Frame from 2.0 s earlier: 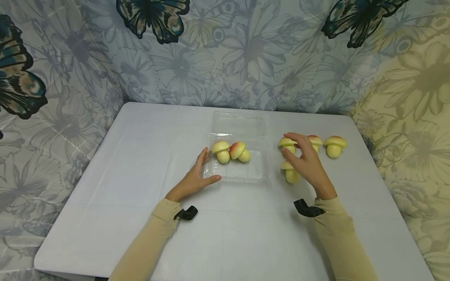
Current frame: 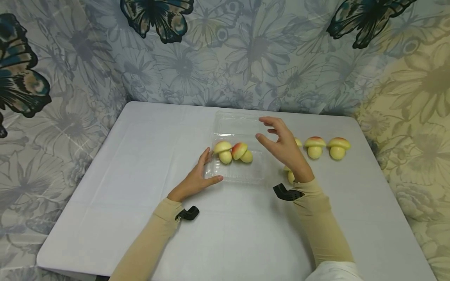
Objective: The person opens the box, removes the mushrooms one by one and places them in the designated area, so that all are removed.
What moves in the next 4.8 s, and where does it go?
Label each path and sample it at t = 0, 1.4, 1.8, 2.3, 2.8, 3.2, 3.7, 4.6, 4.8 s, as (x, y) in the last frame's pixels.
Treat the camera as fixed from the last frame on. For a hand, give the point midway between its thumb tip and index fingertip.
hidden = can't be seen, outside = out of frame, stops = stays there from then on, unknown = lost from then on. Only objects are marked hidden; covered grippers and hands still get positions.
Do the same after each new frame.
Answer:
right hand: (265, 127) (251, 140) (249, 143) (247, 148) (244, 153) (242, 155) stops

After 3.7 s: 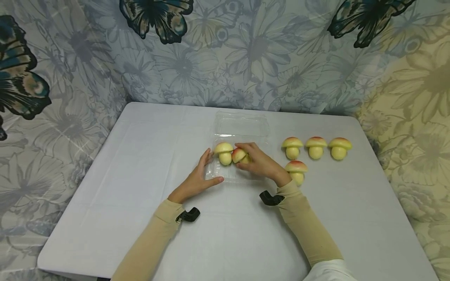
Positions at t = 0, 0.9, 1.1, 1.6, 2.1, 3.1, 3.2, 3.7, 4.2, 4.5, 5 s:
yellow toy mushroom with red-tipped cap: (241, 157) (241, 159) (241, 159) (244, 156) (245, 153) (253, 148) (253, 147) (260, 143) (268, 142) (271, 142) (281, 141)
right hand: (242, 156) (241, 158) (241, 157) (245, 154) (247, 151) (254, 144) (254, 143) (262, 140) (269, 138) (272, 138) (282, 136)

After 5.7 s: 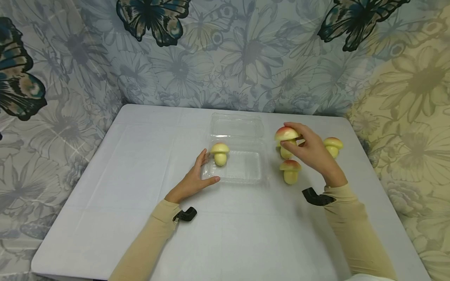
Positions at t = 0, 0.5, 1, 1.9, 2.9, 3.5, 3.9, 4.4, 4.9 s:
yellow toy mushroom with red-tipped cap: (288, 137) (297, 137) (302, 138) (315, 141) (320, 147) (322, 152) (322, 155) (322, 157) (320, 161)
right hand: (290, 133) (299, 132) (305, 132) (319, 136) (325, 140) (325, 146) (326, 148) (326, 151) (324, 154)

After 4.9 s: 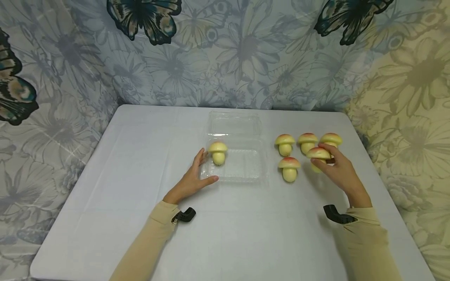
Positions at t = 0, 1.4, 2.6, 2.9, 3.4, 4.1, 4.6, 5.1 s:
yellow toy mushroom with red-tipped cap: (319, 158) (315, 165) stops
right hand: (323, 151) (318, 159) (317, 159) (317, 160) (317, 160) (324, 156) (326, 149) (322, 141)

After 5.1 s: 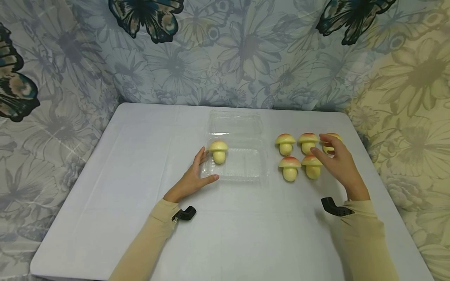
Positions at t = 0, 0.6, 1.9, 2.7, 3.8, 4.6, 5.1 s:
right hand: (323, 141) (315, 134) (296, 118) (277, 112) (247, 116) (231, 131) (228, 135)

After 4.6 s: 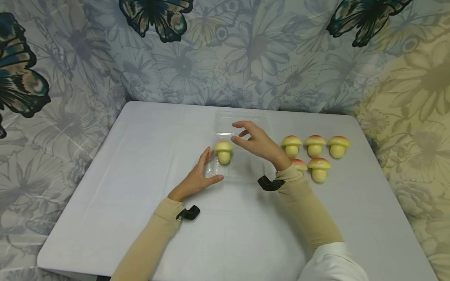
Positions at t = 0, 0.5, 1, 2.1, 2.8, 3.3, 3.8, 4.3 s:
right hand: (238, 132) (234, 135) (231, 139) (227, 146) (225, 151) stops

